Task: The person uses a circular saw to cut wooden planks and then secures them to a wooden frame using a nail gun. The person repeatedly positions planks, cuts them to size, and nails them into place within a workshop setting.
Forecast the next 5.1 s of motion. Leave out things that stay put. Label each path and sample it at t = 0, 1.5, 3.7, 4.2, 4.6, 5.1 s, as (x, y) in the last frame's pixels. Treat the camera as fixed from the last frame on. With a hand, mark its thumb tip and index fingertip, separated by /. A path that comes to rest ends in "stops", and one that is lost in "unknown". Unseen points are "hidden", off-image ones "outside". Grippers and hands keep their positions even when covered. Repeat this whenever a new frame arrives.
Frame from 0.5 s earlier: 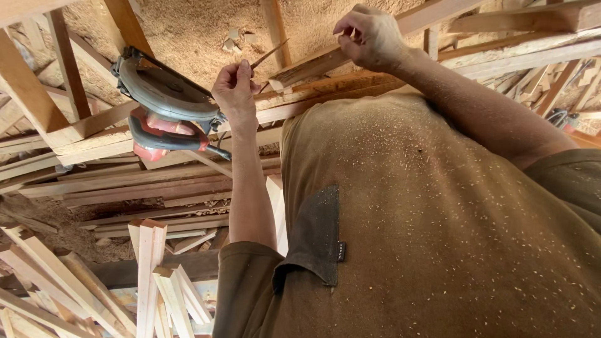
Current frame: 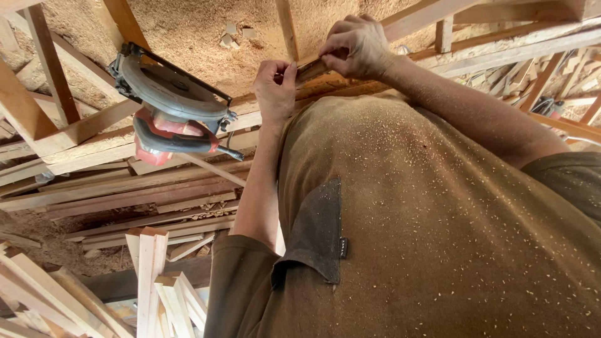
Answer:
long grooved wooden plank: (399, 26) (369, 57) outside (338, 47) (405, 7) outside
left hand: (292, 63)/(290, 68) (323, 86)/(321, 68) (451, 16)/outside (357, 56)/(338, 11) (365, 48)/(339, 19) (407, 34)/(363, 22)
right hand: (326, 56)/(329, 56) (393, 119)/(390, 122) unknown

